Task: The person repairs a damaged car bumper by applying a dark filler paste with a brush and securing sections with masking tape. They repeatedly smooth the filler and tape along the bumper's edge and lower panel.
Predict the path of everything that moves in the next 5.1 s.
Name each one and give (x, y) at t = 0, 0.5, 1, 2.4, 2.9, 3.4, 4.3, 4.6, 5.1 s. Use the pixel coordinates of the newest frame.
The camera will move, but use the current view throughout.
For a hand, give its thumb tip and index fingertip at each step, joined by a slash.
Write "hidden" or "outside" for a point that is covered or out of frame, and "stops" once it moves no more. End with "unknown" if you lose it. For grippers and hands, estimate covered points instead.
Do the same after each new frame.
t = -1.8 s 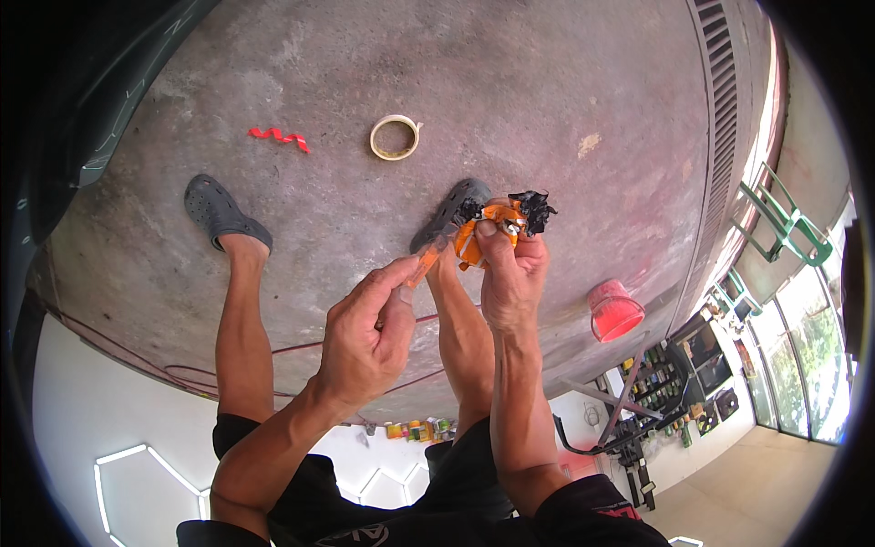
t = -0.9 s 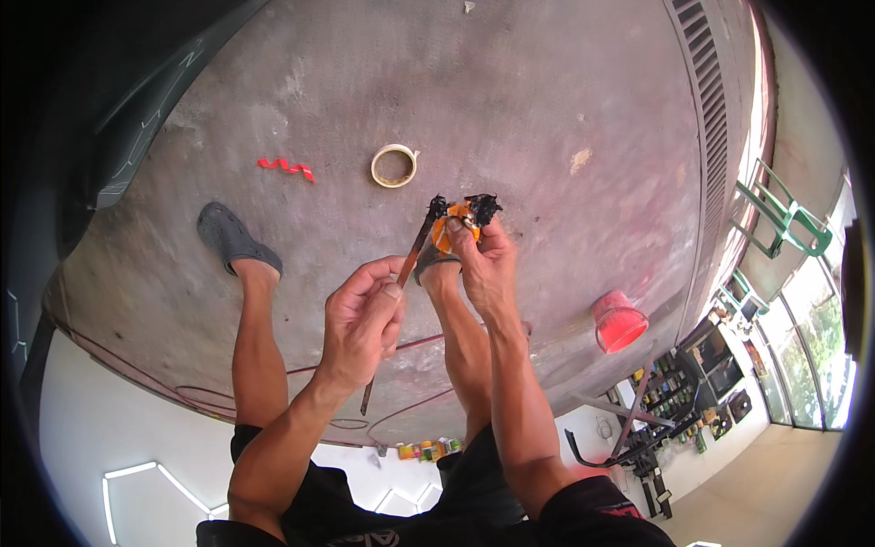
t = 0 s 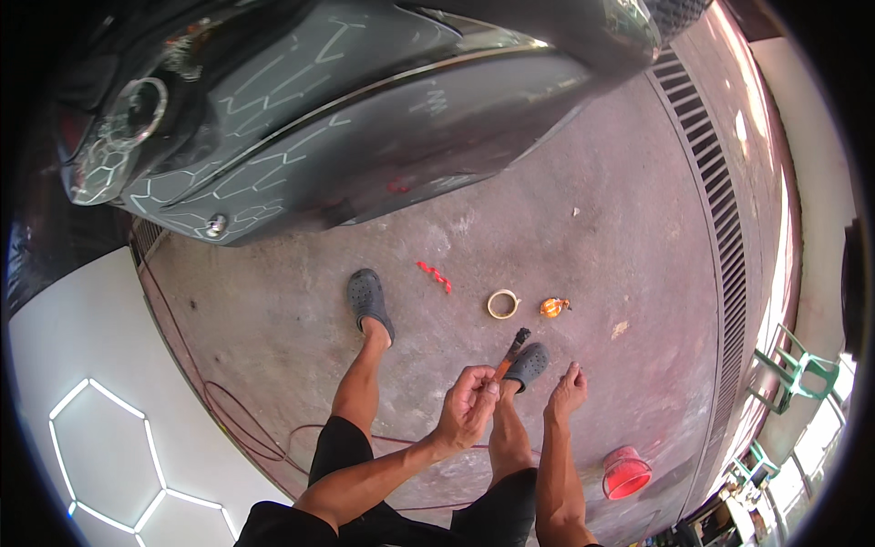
thin orange applicator stick with black tip: (498, 375) (339, 399) (275, 351) (253, 116) (202, 105) (223, 37) (260, 36) (261, 37) (254, 36)
left hand: (495, 387)/(496, 376) (336, 422)/(340, 403) (273, 373)/(275, 349) (245, 150)/(265, 90) (185, 118)/(218, 76) (186, 96)/(224, 51) (233, 121)/(246, 51) (229, 124)/(243, 55) (221, 128)/(233, 58)
right hand: (576, 363)/(565, 370) (482, 105)/(492, 87) outside outside outside outside outside outside outside

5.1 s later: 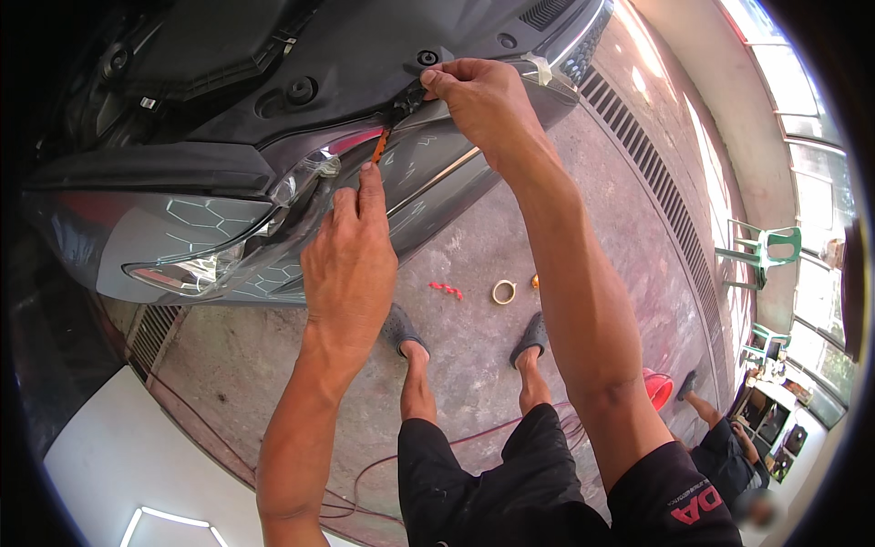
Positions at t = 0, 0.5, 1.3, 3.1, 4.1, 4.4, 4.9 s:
thin orange applicator stick with black tip: (377, 153) (374, 152) (372, 154) (448, 325) (458, 305) stops
left hand: (367, 220)/(364, 169) (359, 211)/(360, 165) (365, 221)/(358, 170) (447, 321)/(448, 319) (364, 156)/(378, 128) (365, 132)/(383, 109) (363, 128)/(381, 109)
right hand: (423, 71)/(429, 85) (424, 71)/(426, 87) (423, 69)/(426, 84) (536, 152)/(531, 148) (474, 123)/(462, 108) (452, 113)/(428, 90) (441, 121)/(408, 94)

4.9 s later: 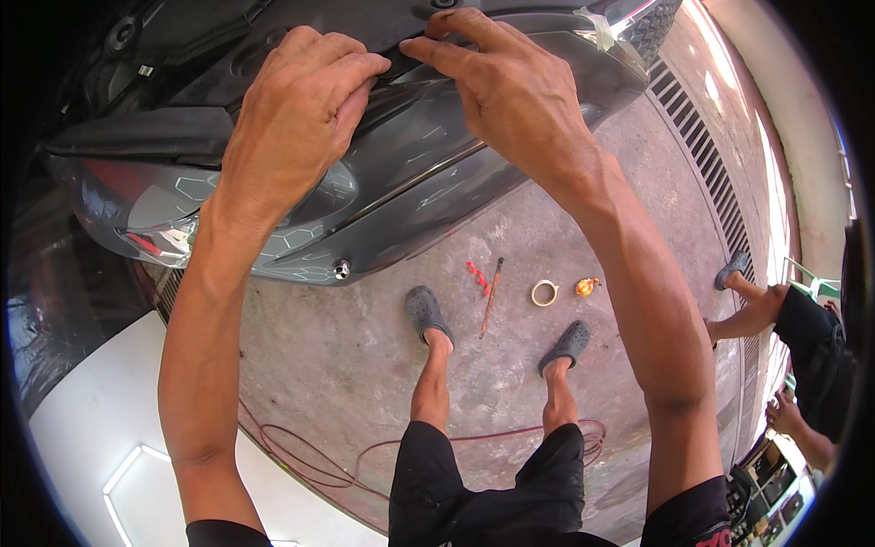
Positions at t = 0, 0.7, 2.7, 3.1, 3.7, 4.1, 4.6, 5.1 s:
roll of cream masking tape: (544, 293) (544, 293) (544, 293) (560, 302) (470, 266) (427, 191) (432, 132) (338, 65)
black rubber seal strip: (403, 60) (401, 61) hidden hidden (415, 62) (417, 69) (420, 69) (429, 66)
right hand: (463, 76)/(418, 40) (461, 88)/(417, 51) (545, 318)/(546, 322) (561, 305)/(561, 312) (501, 251)/(501, 231) (440, 192)/(445, 166) (480, 166)/(459, 148) (399, 60)/(394, 66)

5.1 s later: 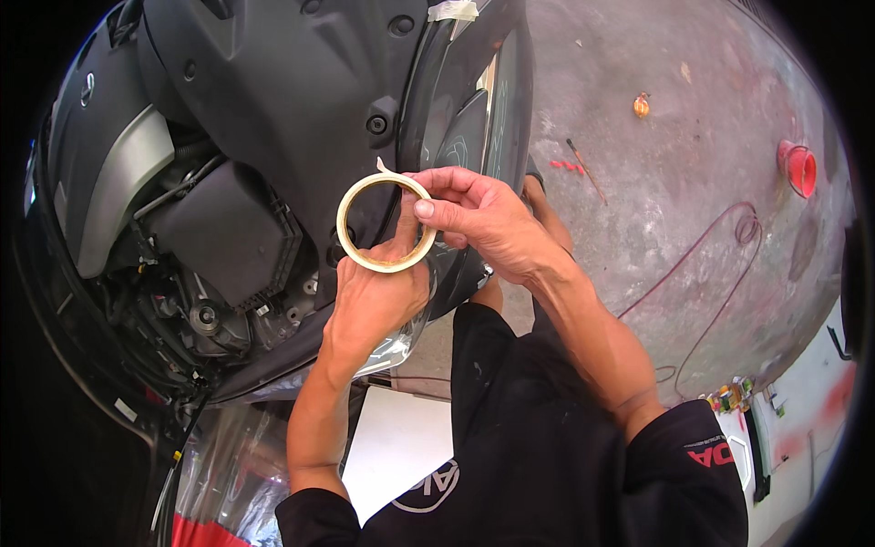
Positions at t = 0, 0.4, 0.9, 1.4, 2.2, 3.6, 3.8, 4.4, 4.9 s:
roll of cream masking tape: (386, 222) (379, 220) (362, 265) (375, 260) (314, 206) (321, 206) stops
left hand: (407, 262)/(412, 208) (405, 301)/(399, 244) (361, 315)/(369, 293) (380, 306)/(385, 290) (376, 184)/(357, 196) (395, 180)/(365, 196) (399, 177)/(364, 196) (397, 184)/(367, 199) (398, 185)/(367, 204)
right hand: (417, 204)/(405, 186) (410, 212)/(406, 185) (416, 280)/(409, 227) (425, 257)/(424, 250) (435, 165)/(437, 166) (428, 169)/(435, 163) (427, 166)/(434, 165) (433, 165)/(438, 160) (435, 181)/(438, 175)

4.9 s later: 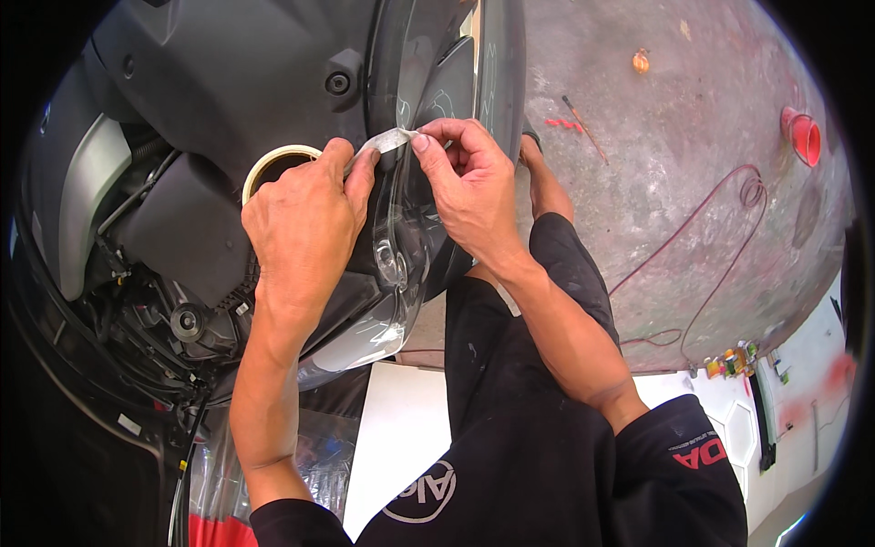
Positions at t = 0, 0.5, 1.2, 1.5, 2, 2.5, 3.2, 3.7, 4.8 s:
roll of cream masking tape: (287, 189) (283, 193) (278, 191) (282, 190) (283, 189) (284, 189) (278, 202) (284, 201) (335, 243)
strip of masking tape: (388, 139) (386, 163) (390, 155) (394, 154) (388, 155) (389, 156) (369, 162) (382, 157) (367, 164)
left hand: (372, 152)/(338, 177) (366, 158)/(332, 183) (362, 160)/(330, 188) (371, 160)/(333, 187) (371, 161)/(334, 185) (371, 161)/(334, 187) (343, 180)/(324, 189) (345, 181)/(333, 185) (391, 214)/(370, 205)
right hand: (418, 143)/(422, 136) (408, 190)/(412, 177) (417, 143)/(415, 150) (420, 142)/(418, 147) (413, 140)/(409, 146) (407, 148)/(410, 150) (387, 151)/(415, 150) (356, 168)/(413, 146) (418, 123)/(416, 115)

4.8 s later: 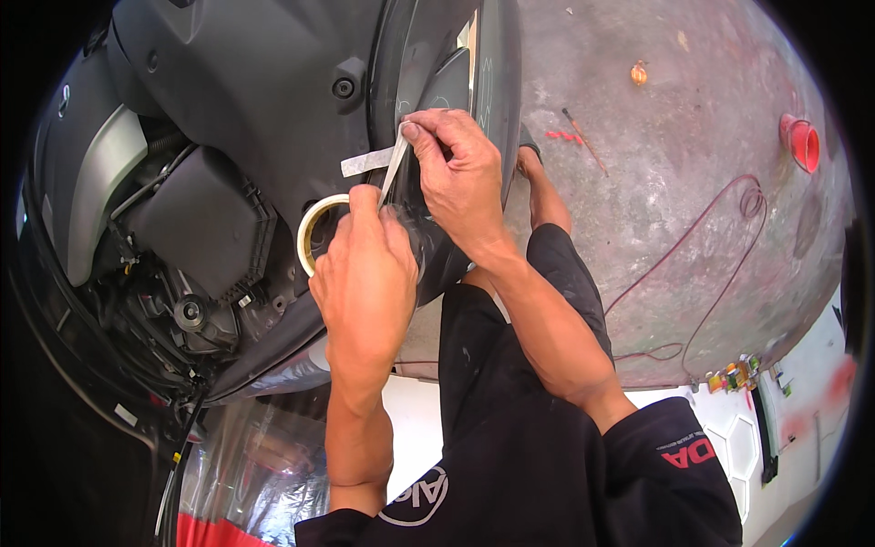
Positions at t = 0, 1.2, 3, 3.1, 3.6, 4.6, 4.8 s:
roll of cream masking tape: (335, 235) (344, 234) (294, 17) (289, 12) outside outside outside
strip of masking tape: (394, 164) (396, 151) hidden hidden (399, 133) stops
left hand: (388, 210)/(369, 201) (389, 201)/(381, 198) (406, 7)/(391, 2) outside outside outside outside
right hand: (415, 127)/(413, 120) (387, 181)/(444, 116) outside outside outside outside outside

